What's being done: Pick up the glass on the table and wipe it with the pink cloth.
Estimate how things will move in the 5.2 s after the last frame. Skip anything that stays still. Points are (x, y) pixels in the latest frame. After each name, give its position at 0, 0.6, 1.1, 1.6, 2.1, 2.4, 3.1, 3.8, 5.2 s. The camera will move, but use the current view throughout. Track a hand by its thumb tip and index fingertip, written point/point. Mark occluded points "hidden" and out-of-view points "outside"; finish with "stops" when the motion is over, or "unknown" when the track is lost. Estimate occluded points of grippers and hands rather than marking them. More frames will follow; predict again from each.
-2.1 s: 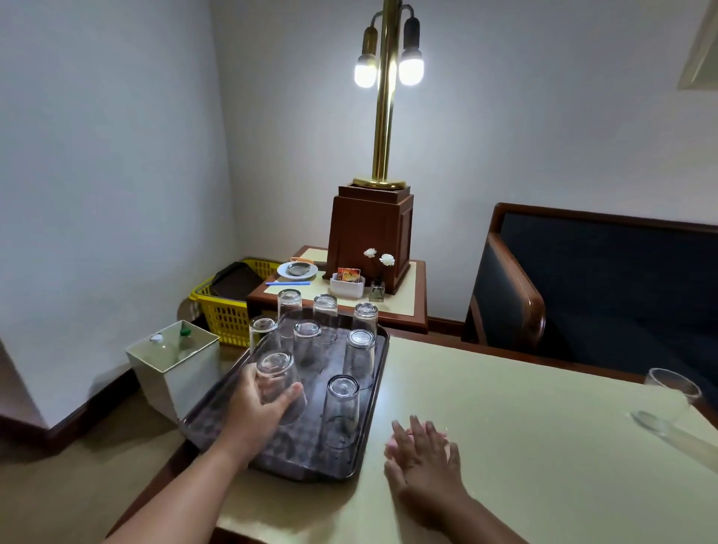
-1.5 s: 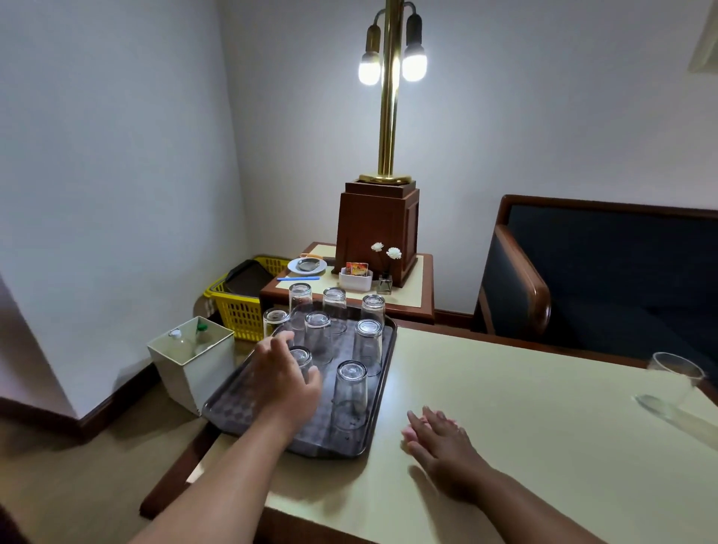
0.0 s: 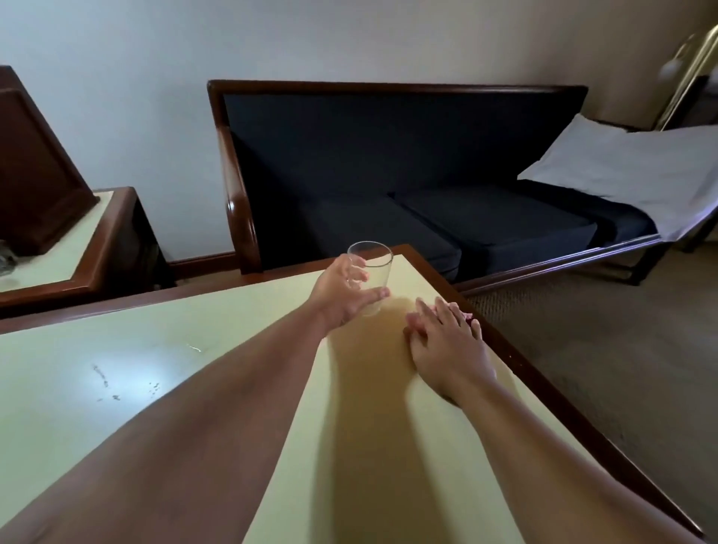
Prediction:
clear drinking glass: (369, 276) outside hidden outside hidden outside hidden outside hidden
pink cloth: (442, 319) (132, 504) hidden hidden outside hidden hidden outside hidden
left hand: (392, 292)/(366, 268) outside outside outside outside outside outside outside unknown
right hand: (413, 326)/(420, 297) (113, 537)/(100, 543) unknown

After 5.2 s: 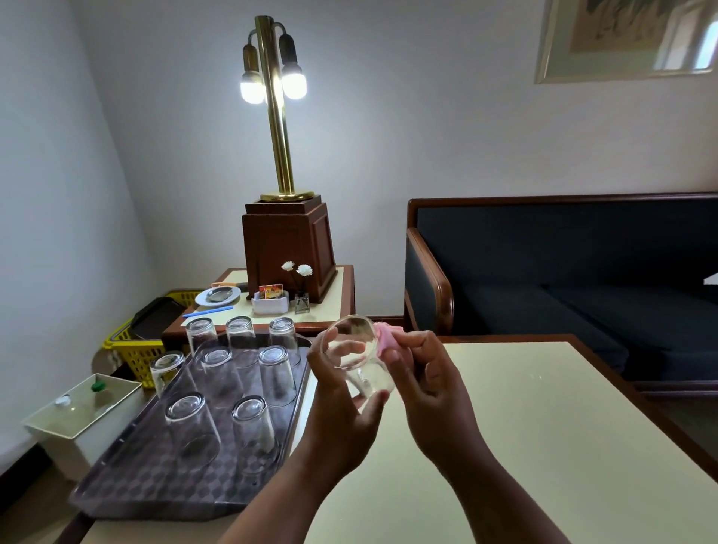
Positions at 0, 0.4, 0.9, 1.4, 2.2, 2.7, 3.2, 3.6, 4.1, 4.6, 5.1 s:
clear drinking glass: (361, 357) (363, 355) (359, 356) (351, 354) (354, 364) (368, 384) (359, 418) (360, 422) (359, 406) (385, 380) (395, 390)
pink cloth: (388, 340) (393, 340) (387, 340) (383, 343) (384, 358) (394, 364) (372, 387) (365, 395) (385, 378) (412, 387) (417, 402)
left hand: (383, 391)/(338, 329) (385, 393)/(349, 329) (390, 392)/(350, 338) (394, 394)/(344, 336) (393, 403)/(351, 341) (362, 408)/(362, 359) (356, 427)/(355, 390) (357, 435)/(357, 391) (366, 414)/(357, 376) (371, 377)/(359, 348) (388, 387)/(376, 343)
right hand: (389, 353)/(386, 342) (398, 348)/(393, 339) (391, 352)/(388, 343) (385, 356)/(384, 347) (387, 356)/(382, 357) (371, 377)/(393, 340) (366, 392)/(363, 386) (367, 399)/(367, 392) (373, 380)/(373, 380) (399, 370)/(391, 366) (404, 392)/(393, 384)

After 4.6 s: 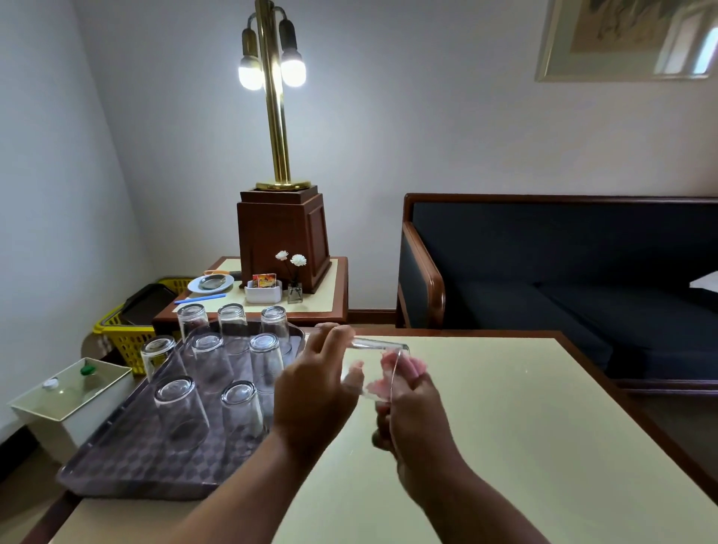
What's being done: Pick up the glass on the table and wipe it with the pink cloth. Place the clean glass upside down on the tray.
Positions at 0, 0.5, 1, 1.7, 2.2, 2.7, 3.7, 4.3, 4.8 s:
clear drinking glass: (182, 412) (182, 412) (182, 412) (182, 412) (182, 412) (182, 412) (182, 412) (315, 432) (403, 416)
clear drinking glass: (374, 367) (383, 377) (336, 354) (380, 382) (334, 382) (60, 405) (131, 426) (267, 475) (388, 471)
pink cloth: (399, 374) (403, 389) (376, 388) (394, 348) (394, 362) (257, 475) hidden hidden hidden
dark brown plastic tray: (191, 413) (191, 413) (191, 413) (191, 413) (191, 413) (191, 413) (200, 417) (286, 438) (347, 435)
left hand: (360, 364)/(349, 336) (376, 374)/(366, 331) (348, 339)/(368, 364) (388, 411)/(368, 379) (367, 379)/(345, 384) (90, 384)/(59, 399) (76, 466)/(88, 441) (162, 461)/(170, 429) (211, 426)/(215, 405)
right hand: (387, 357)/(380, 353) (391, 379)/(381, 371) (370, 393)/(367, 355) (395, 359)/(382, 345) (392, 352)/(386, 347) (248, 442)/(256, 470) (203, 498)/(182, 478) (390, 493)/(378, 477) (479, 456)/(458, 429)

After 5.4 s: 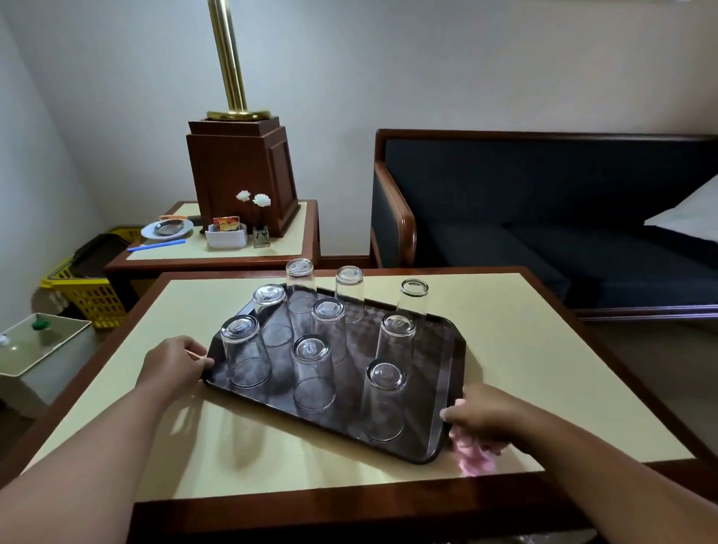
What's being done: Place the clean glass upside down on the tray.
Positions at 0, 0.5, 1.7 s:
clear drinking glass: (394, 343) (403, 320) (392, 280)
clear drinking glass: (384, 399) (416, 369) (407, 317)
pink cloth: (472, 451) (487, 395) (460, 350)
dark brown plastic tray: (334, 366) (349, 350) (346, 308)
left hand: (212, 365)/(204, 361) (221, 393)/(216, 384) (247, 339)/(244, 346)
right hand: (447, 419)/(462, 437) (469, 371)/(469, 363) (449, 313)/(458, 334)

